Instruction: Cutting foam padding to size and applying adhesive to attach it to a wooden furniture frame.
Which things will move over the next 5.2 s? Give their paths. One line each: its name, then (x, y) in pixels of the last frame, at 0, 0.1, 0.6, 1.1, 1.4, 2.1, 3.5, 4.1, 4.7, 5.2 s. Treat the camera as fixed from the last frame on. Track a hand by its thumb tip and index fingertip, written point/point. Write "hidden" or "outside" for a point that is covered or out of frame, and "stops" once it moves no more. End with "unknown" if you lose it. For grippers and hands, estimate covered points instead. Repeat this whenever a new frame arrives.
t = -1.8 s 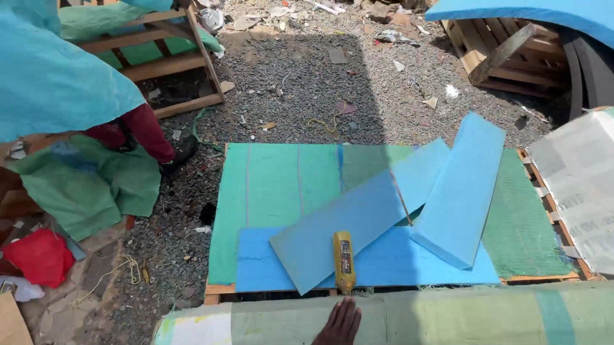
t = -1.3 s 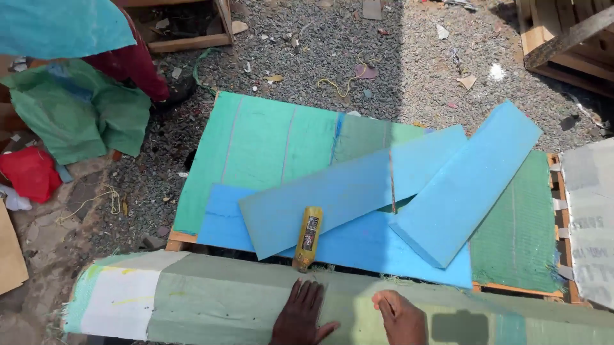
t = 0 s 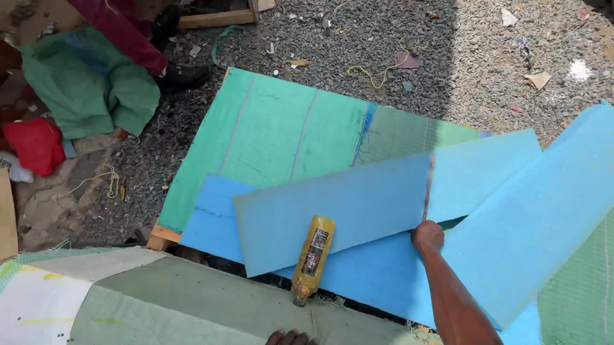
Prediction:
long thin saw blade: (428, 190) (429, 197) (343, 266) outside outside (96, 329) (41, 300) (49, 297) (101, 294) (114, 290)
long dark grey foam piece: hidden hidden (82, 325) (82, 325) (82, 325) (82, 325) (90, 309) (107, 310) (94, 323) (84, 338)
right hand: (424, 227)/(423, 234) (427, 232)/(425, 234) outside outside outside outside/(140, 344) (81, 323)/(93, 319) (92, 320)/(112, 318) (108, 314)/(124, 313) (116, 308)/(133, 307)

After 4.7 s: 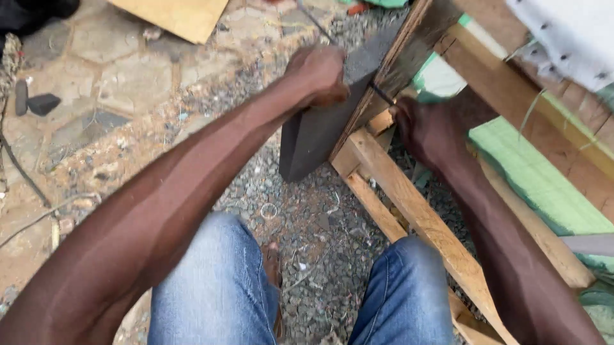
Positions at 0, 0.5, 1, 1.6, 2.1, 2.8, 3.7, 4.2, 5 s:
long thin saw blade: (378, 91) (377, 103) (370, 109) (368, 125) (369, 140) (372, 149) (358, 142) (357, 144) (358, 170)
left hand: (340, 85)/(334, 79) (339, 91)/(339, 81) (347, 93)/(335, 82) (348, 92)/(338, 92) (346, 95)/(335, 93) (359, 111)/(327, 67) (310, 166)/(295, 156) stops
right hand: (396, 112)/(404, 128) (388, 118)/(399, 133) (380, 126)/(389, 139) (383, 143)/(392, 159) (383, 159)/(389, 171) (392, 183)/(399, 189) (385, 172)/(372, 155) (383, 175)/(369, 160) (374, 207)/(375, 195)

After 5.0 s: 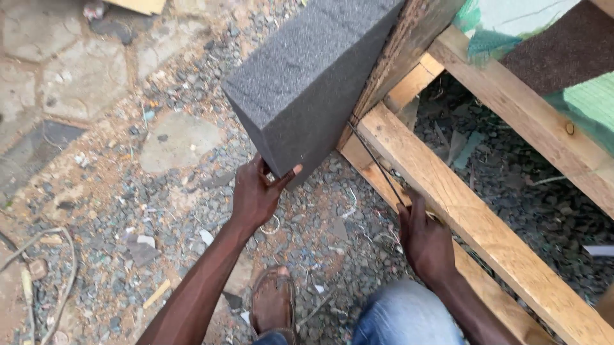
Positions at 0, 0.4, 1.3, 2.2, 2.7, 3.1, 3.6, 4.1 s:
long thin saw blade: (374, 161) (369, 154) (369, 169) (370, 168) (371, 169) (372, 178) (365, 177) (366, 176)
long dark grey foam piece: (309, 91) (315, 86) (320, 91) (335, 89) (339, 86) (332, 79) (335, 77) (330, 74)
left hand: (300, 168)/(282, 159) (300, 172)/(283, 152) (303, 173)/(285, 169) (305, 182)/(294, 173) (304, 177)/(295, 168) (305, 178)/(295, 167) (306, 179)/(296, 161) (308, 176)/(297, 167)
right hand: (402, 212)/(401, 194) (391, 200)/(390, 191) (393, 218)/(395, 212) (391, 212)/(392, 207) (394, 213)/(397, 212) (401, 224)/(404, 225) (390, 217)/(392, 215) (389, 216)/(393, 212)

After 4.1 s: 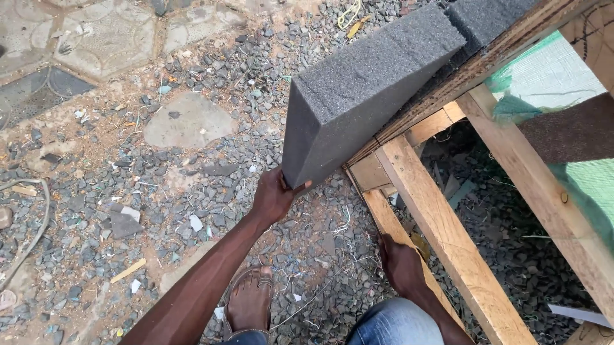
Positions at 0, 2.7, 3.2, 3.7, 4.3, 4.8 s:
long thin saw blade: (363, 196) hidden hidden hidden outside (521, 57)
long dark grey foam piece: (360, 94) (307, 57) (175, 190) (137, 40) (281, 67) (281, 67)
left hand: (315, 183)/(306, 172) outside outside outside outside/(417, 49) (437, 97)/(407, 112)

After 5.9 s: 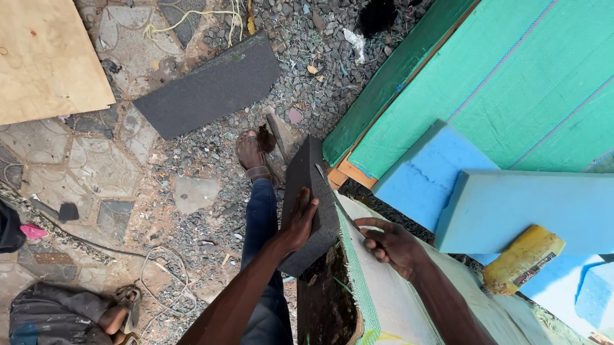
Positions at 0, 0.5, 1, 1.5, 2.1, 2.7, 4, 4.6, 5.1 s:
long thin saw blade: (338, 201) (336, 198) (338, 205) (347, 217) (359, 248) (327, 200) (351, 136) (286, 148) (277, 156)
left hand: (319, 219)/(314, 196) (317, 223)/(314, 198) (311, 212)/(306, 192) (314, 214)/(311, 191) (312, 224)/(306, 204) (314, 222)/(307, 203) (300, 209)/(300, 194) (302, 177)/(298, 169) (313, 164)/(311, 158)
right hand: (368, 231)/(357, 224) (363, 233)/(352, 223) (367, 244)/(355, 232) (380, 258)/(366, 244) (400, 295)/(380, 278) (369, 251)/(354, 238) (351, 203)/(350, 211) (301, 161)/(301, 154) (282, 165)/(300, 163)

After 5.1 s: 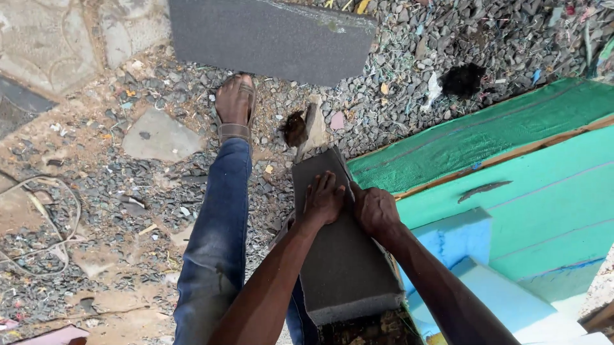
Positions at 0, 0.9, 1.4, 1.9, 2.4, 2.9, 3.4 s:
right hand: (352, 186)/(366, 192) (349, 197)/(353, 193) (347, 186)/(353, 192) (349, 188)/(357, 195) (347, 186)/(355, 191) (352, 193)/(355, 192) (356, 197)/(359, 198)

